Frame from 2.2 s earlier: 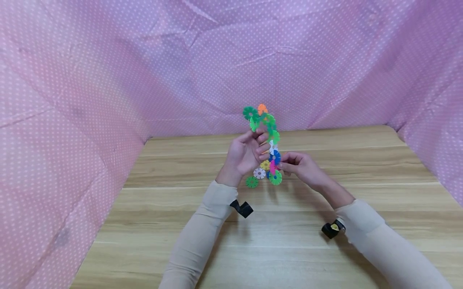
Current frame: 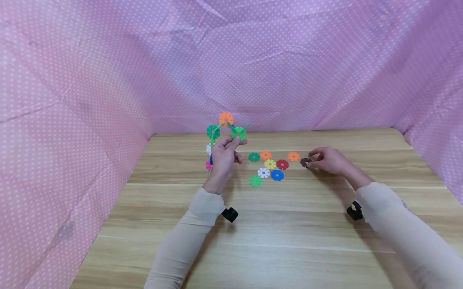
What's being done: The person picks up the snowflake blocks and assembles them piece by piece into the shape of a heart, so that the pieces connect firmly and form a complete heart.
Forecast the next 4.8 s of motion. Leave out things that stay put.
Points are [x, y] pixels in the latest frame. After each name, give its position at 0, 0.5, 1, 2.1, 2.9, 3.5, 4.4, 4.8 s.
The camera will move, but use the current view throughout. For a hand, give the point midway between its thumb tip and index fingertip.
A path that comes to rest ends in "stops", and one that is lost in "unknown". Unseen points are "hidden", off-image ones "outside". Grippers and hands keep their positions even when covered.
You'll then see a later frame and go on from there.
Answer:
multicolored snowflake block chain: [215, 133] [219, 135] [223, 137] [231, 139] [233, 140] [233, 141] [246, 161] [245, 170]
brown snowflake block: [305, 162] [307, 162] [305, 160] [281, 128] [277, 129] [275, 131] [280, 134] [276, 142]
left hand: [238, 138] [244, 139] [248, 141] [258, 145] [260, 144] [260, 145] [259, 144] [263, 136]
right hand: [309, 161] [311, 163] [310, 159] [287, 126] [281, 126] [278, 130] [282, 130] [278, 137]

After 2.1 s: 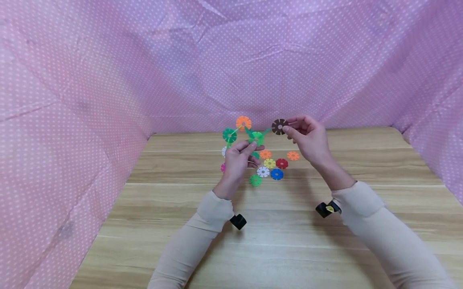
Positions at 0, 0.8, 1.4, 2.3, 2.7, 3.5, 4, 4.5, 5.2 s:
multicolored snowflake block chain: [230, 137] [232, 139] [232, 140] [245, 159] [243, 168] [240, 170] [236, 172] stops
brown snowflake block: [280, 127] [276, 127] [274, 129] [279, 133] [275, 140] [266, 140] [256, 139] stops
blue snowflake block: [276, 173] [276, 173] [276, 173] [276, 173] [276, 173] [276, 173] [276, 173] [277, 174] [280, 151]
left hand: [257, 144] [259, 143] [259, 144] [257, 143] [262, 135] [262, 140] [252, 139] stops
right hand: [285, 125] [280, 125] [277, 129] [281, 128] [276, 136] [278, 142] [274, 171] [278, 174] [284, 152]

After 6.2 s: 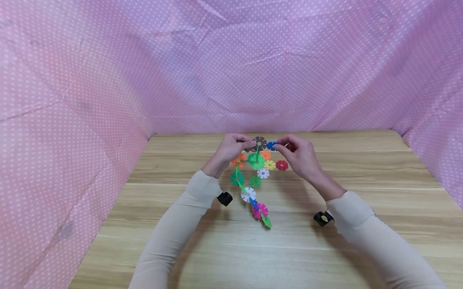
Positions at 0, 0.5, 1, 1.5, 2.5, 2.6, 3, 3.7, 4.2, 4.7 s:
blue snowflake block: [272, 146] [272, 146] [273, 145] [268, 145] [268, 147] [268, 147] [267, 148] [262, 145] stops
right hand: [275, 146] [272, 147] [271, 148] [273, 148] [272, 151] [272, 150] [272, 151] [294, 151] [295, 155] [296, 158]

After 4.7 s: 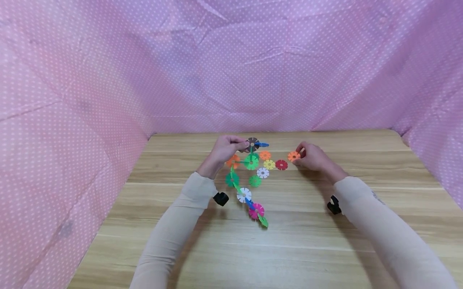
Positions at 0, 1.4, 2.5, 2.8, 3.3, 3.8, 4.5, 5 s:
multicolored snowflake block chain: [234, 179] [235, 179] [235, 177] [234, 175] [235, 175] [227, 168] [243, 149] [240, 124]
brown snowflake block: [252, 144] [254, 145] [258, 144] [258, 143] [259, 144] [260, 148] [266, 143] [279, 130]
blue snowflake block: [262, 145] [264, 144] [268, 147] [268, 146] [269, 146] [269, 154] [270, 152] [280, 141]
orange snowflake block: [294, 157] [278, 146] [278, 149] [278, 149] [278, 149] [277, 158] [275, 160] [282, 150]
left hand: [248, 144] [250, 143] [253, 144] [254, 143] [254, 144] [256, 145] [264, 148] [258, 183]
right hand: [296, 157] [281, 143] [281, 147] [281, 146] [281, 146] [280, 158] [278, 161] [285, 151]

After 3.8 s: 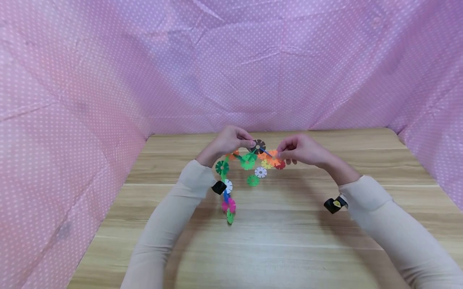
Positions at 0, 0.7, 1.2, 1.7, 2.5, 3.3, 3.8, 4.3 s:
multicolored snowflake block chain: [224, 168] [241, 148] [237, 123] [242, 121] [239, 120] [236, 114] [236, 115] [235, 120]
brown snowflake block: [258, 147] [263, 143] [276, 129] [280, 128] [275, 126] [271, 122] stops
blue snowflake block: [266, 153] [267, 151] [277, 140] [281, 138] [277, 136] [271, 133] [272, 135] [273, 136]
orange snowflake block: [274, 157] [272, 159] [279, 149] [282, 147] [278, 145] [272, 142] [273, 145] [274, 146]
light green snowflake block: [253, 181] [253, 181] [253, 181] [255, 180] [262, 161] [264, 150] [268, 151] [270, 153]
left hand: [254, 145] [261, 147] [256, 182] [253, 183] [259, 162] [262, 154] [265, 155] [269, 158]
right hand: [277, 157] [275, 160] [282, 150] [286, 149] [282, 146] [277, 144] stops

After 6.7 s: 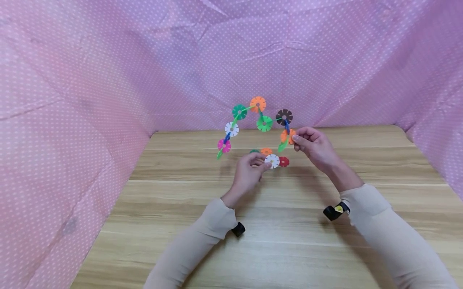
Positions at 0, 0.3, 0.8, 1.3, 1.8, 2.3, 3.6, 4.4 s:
multicolored snowflake block chain: [241, 114] [241, 114] [241, 109] [243, 107] [243, 107] [240, 110] [235, 119] [229, 111]
brown snowflake block: [284, 117] [284, 117] [284, 116] [286, 116] [285, 118] [282, 117] [273, 116] [272, 104]
blue snowflake block: [287, 128] [287, 127] [286, 128] [287, 127] [285, 129] [283, 129] [278, 125] [278, 115]
orange snowflake block: [289, 137] [289, 137] [287, 137] [288, 137] [286, 138] [285, 138] [282, 133] [282, 123]
light green snowflake block: [283, 146] [283, 146] [280, 145] [281, 145] [280, 146] [279, 146] [279, 143] [278, 135]
white snowflake block: [272, 161] [270, 157] [271, 154] [273, 154] [272, 154] [272, 153] [274, 151] [273, 143]
left hand: [269, 163] [268, 159] [269, 158] [270, 158] [269, 159] [269, 158] [269, 150] [265, 164]
right hand: [293, 137] [293, 137] [290, 137] [292, 138] [291, 140] [289, 138] [279, 152] [279, 144]

